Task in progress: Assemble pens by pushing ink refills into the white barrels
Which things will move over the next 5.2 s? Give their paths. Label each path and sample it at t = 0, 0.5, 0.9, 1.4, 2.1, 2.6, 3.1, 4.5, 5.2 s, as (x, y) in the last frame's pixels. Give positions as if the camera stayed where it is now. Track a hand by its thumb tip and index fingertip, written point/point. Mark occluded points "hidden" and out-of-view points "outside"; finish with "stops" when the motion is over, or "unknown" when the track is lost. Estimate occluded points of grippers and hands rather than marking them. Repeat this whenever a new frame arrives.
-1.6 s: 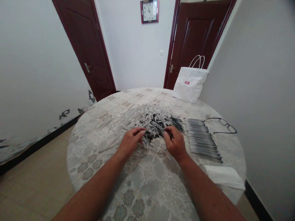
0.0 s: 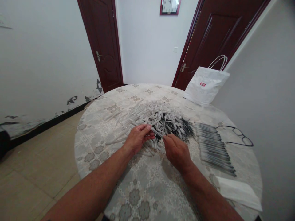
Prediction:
white pen with black refill: (156, 131) (156, 133) (159, 134) (199, 130) (205, 123) (204, 121) hidden hidden hidden
left hand: (152, 127)/(152, 129) (153, 127)/(154, 130) (156, 130)/(156, 131) (163, 147)/(164, 146) (164, 156)/(163, 158) (164, 157)/(163, 158) (163, 153)/(162, 155) (146, 135)/(150, 132) (141, 130)/(141, 128)
right hand: (165, 141)/(162, 140) (165, 142)/(163, 140) (165, 140)/(163, 139) (202, 133)/(201, 133) (211, 125)/(209, 125) (210, 125)/(208, 126) (189, 134)/(188, 133) (178, 135)/(177, 135) (188, 139)/(187, 139)

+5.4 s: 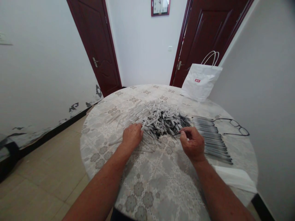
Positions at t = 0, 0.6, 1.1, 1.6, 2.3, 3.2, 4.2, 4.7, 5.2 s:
white pen barrel: (142, 128) (150, 130) (149, 125) (145, 123) (142, 122) (154, 129) (151, 127) (148, 126) (151, 128)
thin black ink refill: (178, 133) (169, 135) (166, 135) (168, 134) (166, 134) (164, 134) (159, 132) hidden hidden
left hand: (142, 131)/(141, 129) (150, 126)/(150, 127) (151, 127)/(151, 124) (147, 127)/(148, 121) (142, 120)/(145, 121) (155, 128)/(156, 129) (146, 123)/(147, 125) (146, 123)/(146, 126) (153, 127)/(152, 128)
right hand: (182, 133)/(182, 133) (171, 136)/(171, 134) (170, 137)/(168, 137) (170, 136)/(168, 134) (169, 137)/(167, 137) (167, 138)/(165, 136) (161, 137)/(159, 134) (163, 134)/(162, 134) (166, 134)/(163, 131)

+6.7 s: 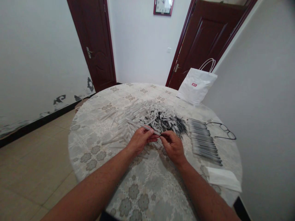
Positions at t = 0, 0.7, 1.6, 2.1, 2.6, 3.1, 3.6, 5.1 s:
right hand: (162, 138)/(161, 136) (163, 138)/(162, 138) (163, 138)/(162, 140) (162, 139)/(161, 140) (164, 137)/(163, 144) (164, 137)/(163, 140) (166, 133)/(164, 142) (165, 136)/(163, 134)

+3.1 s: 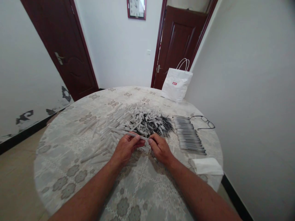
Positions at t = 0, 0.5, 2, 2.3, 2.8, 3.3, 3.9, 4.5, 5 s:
white pen barrel: (139, 137) (140, 136) (139, 136) (142, 139) (179, 119) (180, 116) stops
left hand: (140, 136)/(139, 137) (140, 135)/(139, 137) (140, 136)/(139, 136) (144, 140)/(144, 141) (142, 141)/(143, 143) (142, 143)/(143, 145) (141, 142)/(142, 144) (139, 141)/(139, 142) (138, 140)/(138, 141)
right hand: (150, 140)/(150, 144) (152, 136)/(151, 145) (150, 139)/(149, 137) (148, 143)/(145, 142) (180, 121)/(180, 121) (184, 117)/(184, 118) stops

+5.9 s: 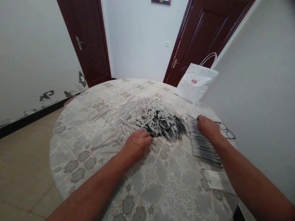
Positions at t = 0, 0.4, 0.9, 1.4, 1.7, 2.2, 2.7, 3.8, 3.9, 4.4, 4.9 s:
white pen with black refill: (194, 117) (178, 124) (167, 127) (171, 128) (158, 133) (159, 134) (158, 136) (167, 144) (176, 138) (196, 118) (195, 118)
left hand: (149, 144)/(152, 143) (152, 148)/(152, 148) (155, 150)/(155, 148) (154, 137)/(155, 135) (148, 129)/(148, 128) (149, 130)/(150, 129) (150, 131)/(151, 131) (157, 139)/(158, 136) (156, 140)/(158, 136) (155, 145)/(158, 144) (155, 145)/(157, 145)
right hand: (199, 122)/(199, 121) (178, 134)/(177, 131) (170, 138)/(168, 135) (172, 139)/(171, 135) (169, 143)/(166, 140) (169, 143)/(166, 141) (169, 144)/(167, 141) (174, 147)/(171, 146) (184, 139)/(182, 139) (202, 120)/(202, 121) (201, 120)/(199, 121)

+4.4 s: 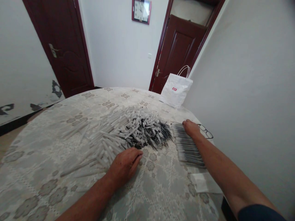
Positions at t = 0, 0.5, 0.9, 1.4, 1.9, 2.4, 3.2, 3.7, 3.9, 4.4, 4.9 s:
white pen barrel: hidden hidden hidden hidden hidden hidden (144, 138) (122, 141) (123, 141) (124, 141) (122, 140)
thin black ink refill: hidden hidden hidden hidden hidden hidden hidden hidden hidden (142, 144) (155, 141)
left hand: (140, 157)/(143, 156) (140, 158)/(143, 157) (139, 155)/(141, 154) (134, 150)/(137, 148) (132, 148)/(135, 147) (132, 148)/(135, 147) (134, 146)/(137, 144) (123, 137)/(126, 139) (124, 138)/(127, 140) (125, 139)/(128, 140) (122, 136)/(123, 138)
right hand: (184, 125)/(185, 126) (184, 125)/(183, 126) (179, 135)/(179, 137) (161, 140)/(160, 136) (150, 147)/(151, 142) (147, 144)/(149, 143) (153, 145)/(152, 144) (147, 150)/(143, 144) (146, 150)/(143, 144) (146, 148)/(144, 146) (161, 144)/(156, 141)

